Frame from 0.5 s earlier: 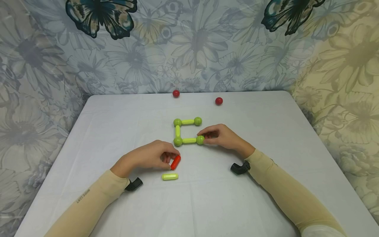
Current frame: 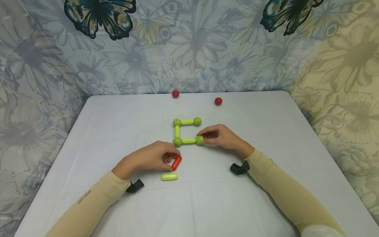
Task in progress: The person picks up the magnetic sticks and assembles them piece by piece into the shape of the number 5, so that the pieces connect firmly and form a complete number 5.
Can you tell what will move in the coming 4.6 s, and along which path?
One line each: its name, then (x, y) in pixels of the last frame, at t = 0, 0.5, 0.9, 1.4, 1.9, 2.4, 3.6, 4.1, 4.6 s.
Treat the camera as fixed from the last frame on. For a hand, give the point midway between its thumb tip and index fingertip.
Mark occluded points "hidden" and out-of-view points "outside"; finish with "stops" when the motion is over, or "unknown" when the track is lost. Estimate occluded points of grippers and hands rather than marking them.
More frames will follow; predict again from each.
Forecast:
red magnetic stick: (176, 163) (187, 158) (194, 155) (200, 152) stops
left hand: (181, 165) (190, 160) (198, 158) (204, 157) (204, 155) (205, 154) (177, 90) (180, 93) (180, 96)

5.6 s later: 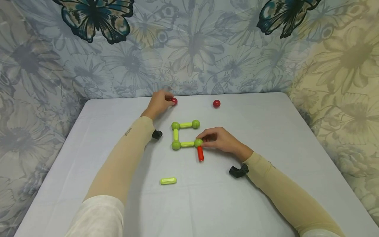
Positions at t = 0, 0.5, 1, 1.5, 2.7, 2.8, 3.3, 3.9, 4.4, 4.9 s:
red magnetic ball: (174, 101) (176, 103) (178, 121) (187, 141) (200, 169) (200, 168) (202, 165) stops
left hand: (179, 100) (181, 102) (182, 120) (192, 142) (206, 170) (207, 169) (208, 167) (208, 167) (206, 164) (184, 156)
right hand: (204, 143) (204, 143) (204, 143) (204, 143) (204, 143) (204, 143) (204, 143) (204, 143) (204, 142) (216, 116)

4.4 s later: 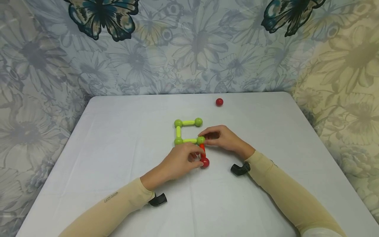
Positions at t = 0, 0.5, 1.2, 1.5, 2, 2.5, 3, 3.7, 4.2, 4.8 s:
lime green magnetic stick: (170, 177) (170, 177) (169, 177) (169, 176) (173, 165) (177, 161) (183, 161) (190, 164) stops
left hand: (208, 161) (186, 153) (177, 176) (175, 179) (178, 166) (182, 163) (189, 163) (195, 165) (197, 165) (203, 131)
right hand: (206, 140) (219, 114) (221, 101) (219, 111) (218, 138) (210, 162) stops

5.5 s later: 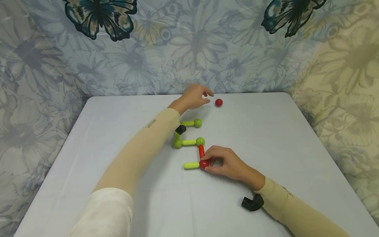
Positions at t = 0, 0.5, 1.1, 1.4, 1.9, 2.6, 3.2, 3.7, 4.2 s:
red magnetic ball: (219, 103) (219, 103) (220, 108) (219, 109) (214, 104) (188, 118) (178, 139) (175, 156) (175, 164)
left hand: (217, 98) (222, 104) (226, 109) (226, 110) (221, 106) (195, 119) (184, 139) (182, 158) (182, 166)

